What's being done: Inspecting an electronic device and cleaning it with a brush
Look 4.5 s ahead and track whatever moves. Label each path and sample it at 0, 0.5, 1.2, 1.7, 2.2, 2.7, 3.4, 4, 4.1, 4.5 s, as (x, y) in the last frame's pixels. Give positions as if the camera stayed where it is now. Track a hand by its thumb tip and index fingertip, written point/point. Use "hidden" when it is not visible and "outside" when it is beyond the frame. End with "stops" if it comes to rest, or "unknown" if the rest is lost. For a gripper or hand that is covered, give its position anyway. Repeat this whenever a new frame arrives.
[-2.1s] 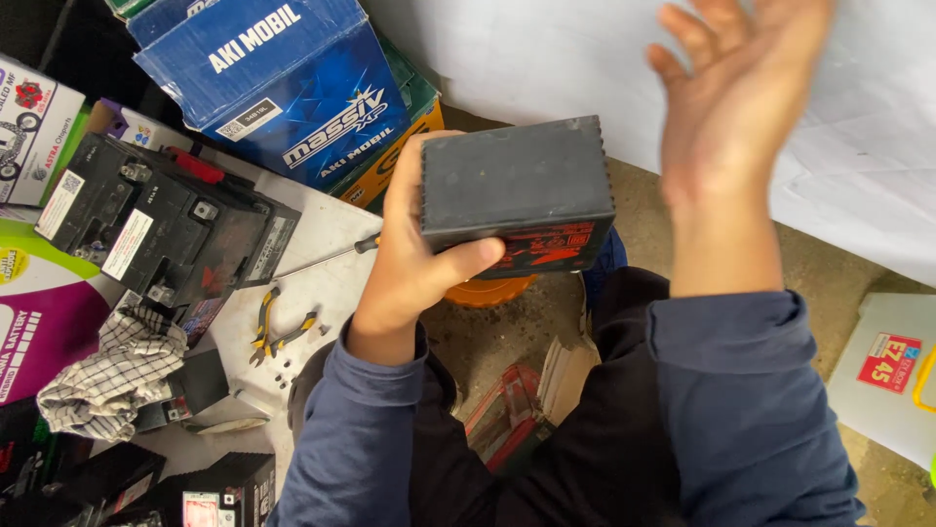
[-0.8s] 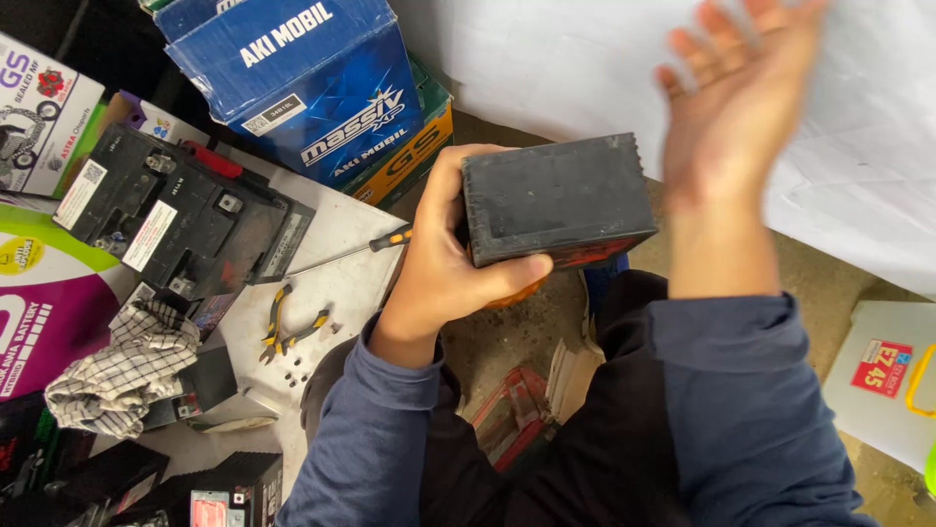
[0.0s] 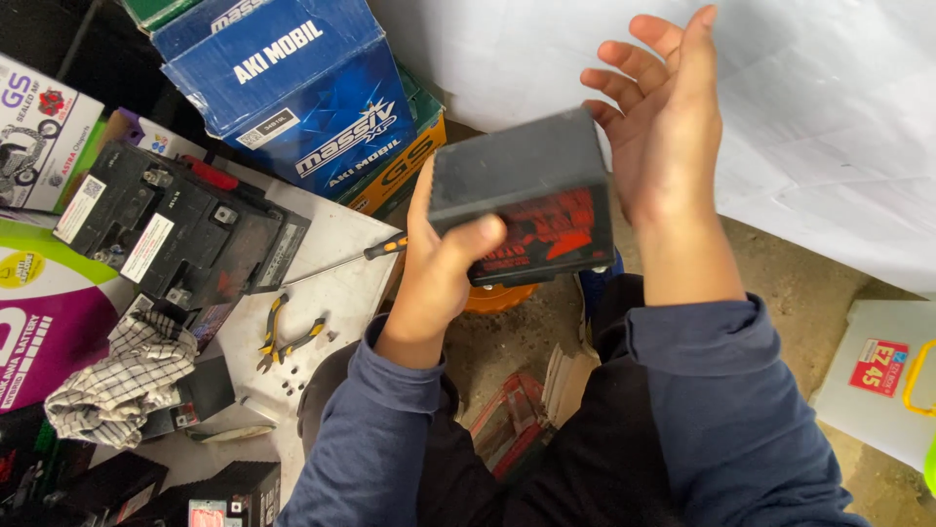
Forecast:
black motorcycle battery with red lettering: (524, 196) (471, 147) (528, 185) (541, 192) (532, 193) (523, 187) (509, 178) (486, 188) (485, 218) (497, 207)
left hand: (493, 231)/(492, 159) (388, 148)/(454, 120) (452, 168)/(536, 155) (460, 170)/(567, 186) (460, 171)/(549, 190) (447, 165)/(525, 162) (495, 212)/(447, 134) (453, 161)/(458, 152) (458, 217)/(440, 158) (456, 201)/(453, 160)
right hand: (718, 33)/(637, 29) (696, 44)/(593, 51) (625, 89)/(536, 57) (638, 98)/(561, 67) (600, 116)/(557, 75) (575, 134)/(544, 70) (524, 159)/(529, 84) (504, 157)/(506, 124) (511, 200)/(526, 126) (519, 213)/(533, 139)

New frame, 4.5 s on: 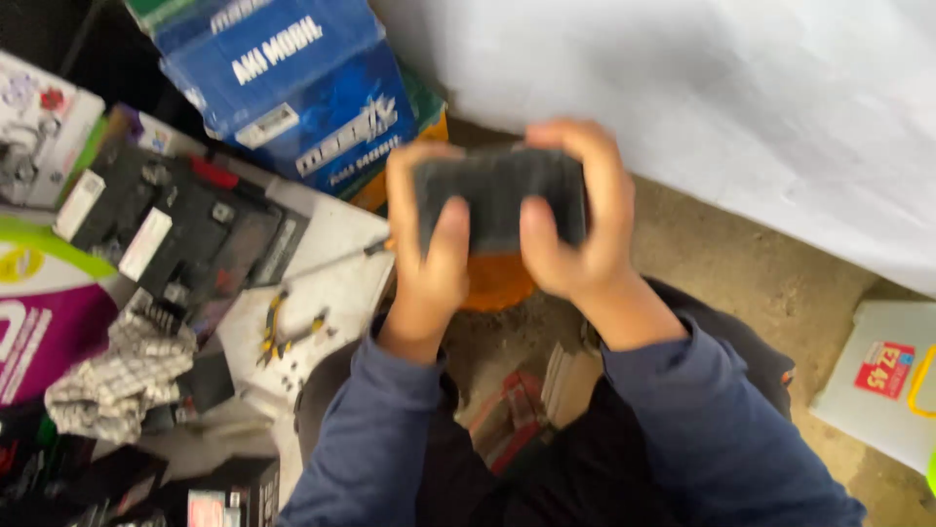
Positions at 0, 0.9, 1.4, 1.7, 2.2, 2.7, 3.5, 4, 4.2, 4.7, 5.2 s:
black motorcycle battery with red lettering: (497, 202) (488, 211) (493, 197) (502, 192) (508, 186) (521, 209) (488, 193) (516, 224) (521, 226) (501, 217) (507, 207)
left hand: (456, 196)/(454, 154) (442, 223)/(445, 165) (456, 191)/(459, 175) (460, 190)/(464, 167) (469, 181)/(472, 160) (485, 209)/(484, 172) (437, 189)/(447, 146) (469, 224)/(483, 178) (479, 227)/(485, 182) (457, 217)/(465, 176) (462, 209)/(469, 167)
right hand: (519, 208)/(535, 133) (527, 207)/(521, 131) (540, 180)/(524, 141) (549, 181)/(534, 138) (546, 168)/(537, 129) (566, 201)/(554, 150) (860, 74)/outside (837, 76)/(757, 20) (721, 72)/(655, 40) (752, 63)/(688, 17) (792, 75)/(714, 26)

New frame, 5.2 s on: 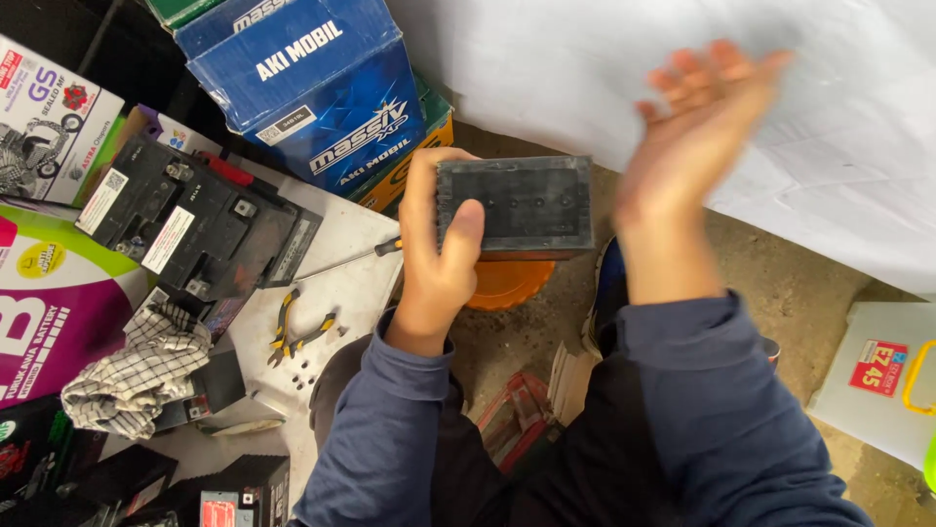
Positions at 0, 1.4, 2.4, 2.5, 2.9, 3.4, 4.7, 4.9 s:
black motorcycle battery with red lettering: (515, 208) (528, 180) (542, 204) (570, 192) (520, 219) (572, 195) (542, 169) (524, 182)
left hand: (472, 209)/(478, 170) (378, 124)/(486, 120) (243, 146)/(324, 75) (204, 152)/(274, 91) (337, 144)/(385, 88) (224, 157)/(309, 84) (431, 209)/(432, 85) (534, 238)/(488, 120)
right hand: (782, 83)/(708, 37) (536, 163)/(564, 106) (540, 236)/(577, 124) (585, 219)/(608, 110) (520, 252)/(556, 149) (593, 218)/(617, 119) (557, 166)/(582, 93) (530, 178)/(550, 109)

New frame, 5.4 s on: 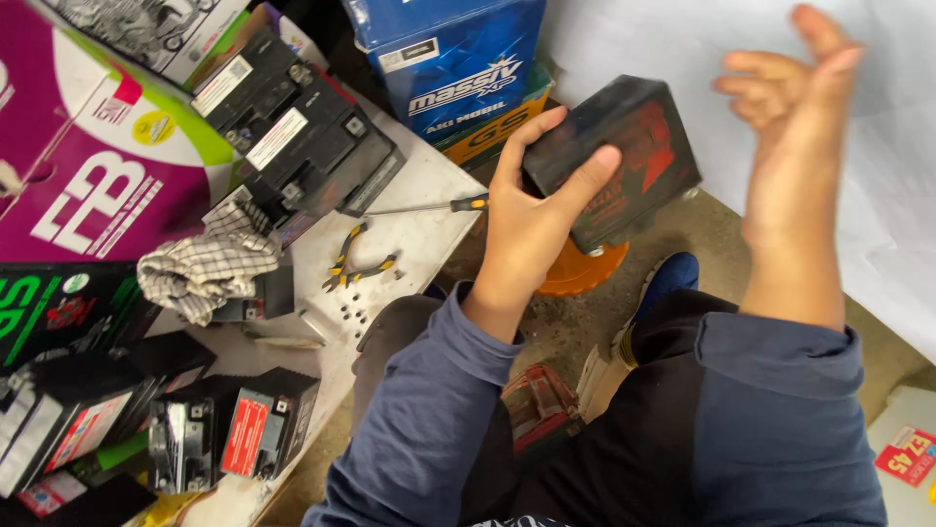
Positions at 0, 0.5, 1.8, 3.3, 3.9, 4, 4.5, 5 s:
black motorcycle battery with red lettering: (614, 161) (439, 223) (351, 231) (668, 185) (639, 186) (634, 184) (618, 193) (635, 157)
left hand: (605, 168)/(563, 113) (355, 222)/(401, 194) (298, 239)/(332, 224) (356, 63)/(449, 20) (467, 64)/(560, 25) (464, 59)/(577, 22) (420, 66)/(531, 29) (620, 138)/(595, 60)
right hand: (855, 76)/(800, 5) (487, 206)/(478, 185) (411, 252)/(404, 219) (658, 206)/(727, 108) (607, 232)/(713, 118) (600, 234)/(700, 124) (587, 252)/(677, 131) (615, 182)/(703, 90)

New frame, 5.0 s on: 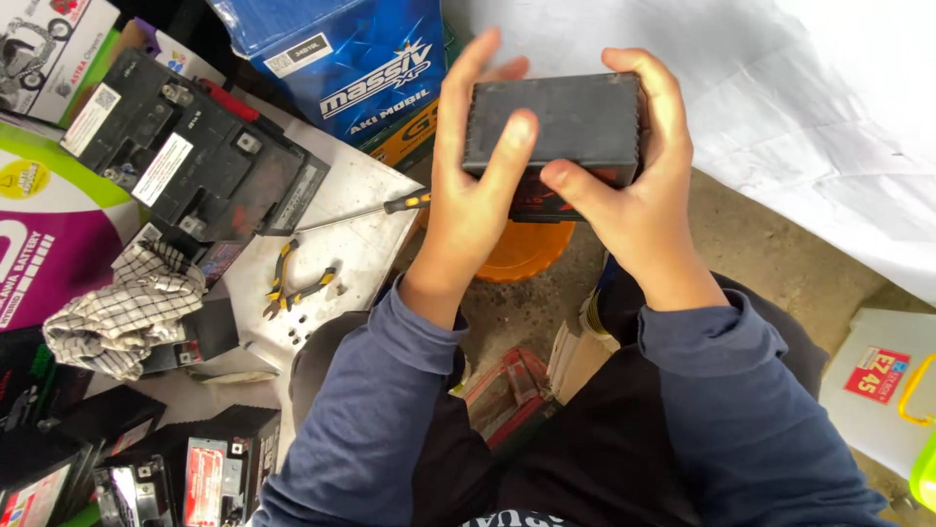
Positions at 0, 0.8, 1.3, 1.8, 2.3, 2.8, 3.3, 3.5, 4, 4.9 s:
black motorcycle battery with red lettering: (553, 143) (579, 183) (566, 182) (555, 175) (557, 183) (507, 194) (477, 218) (466, 251) (333, 404) (280, 485)
left hand: (533, 126)/(491, 42) (545, 166)/(538, 129) (531, 169)/(524, 124) (516, 158)/(508, 114) (525, 164)/(514, 129) (412, 124)/(448, 130) (425, 183)/(430, 179) (400, 216)/(443, 220) (262, 386)/(326, 373) (331, 514)/(225, 498)
right hand: (538, 173)/(612, 61) (861, 57)/outside (841, 37)/outside outside (771, 33)/(712, 3) (518, 122)/(507, 95) (503, 126)/(503, 152) (473, 171)/(484, 172) (352, 369)/(311, 272) (260, 418)/(292, 324)

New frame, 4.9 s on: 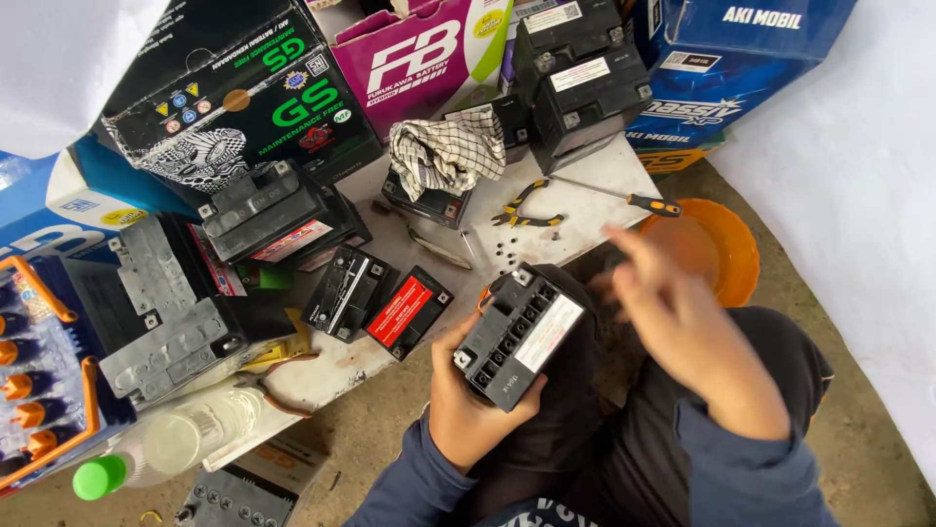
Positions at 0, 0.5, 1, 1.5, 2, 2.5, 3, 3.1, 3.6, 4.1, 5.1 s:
black motorcycle battery with red lettering: (518, 337) (524, 325) (536, 324) (556, 334) (567, 342) (582, 338) (582, 352) (581, 351) (569, 351) (578, 336) (564, 341)
checkered cloth rag: (446, 152) (420, 151) (633, 286) (611, 332) (612, 362) (578, 413) (684, 351) (720, 362) (677, 393) (586, 412) (486, 142)
left hand: (536, 385)/(474, 318) (548, 368)/(473, 306) (560, 370)/(496, 303) (577, 390)/(522, 320) (584, 396)/(536, 329) (567, 388)/(539, 329) (586, 402)/(543, 335) (585, 399)/(541, 334) (578, 407)/(525, 332) (582, 399)/(533, 331) (574, 392)/(518, 318)
right hand: (621, 272)/(608, 232) (438, 166)/(417, 129) (644, 320)/(620, 264) (611, 354)/(620, 316) (619, 387)/(623, 352) (583, 460)/(573, 407) (677, 346)/(696, 309) (718, 353)/(739, 308) (653, 406)/(666, 370) (585, 432)/(578, 393) (511, 116)/(500, 84)

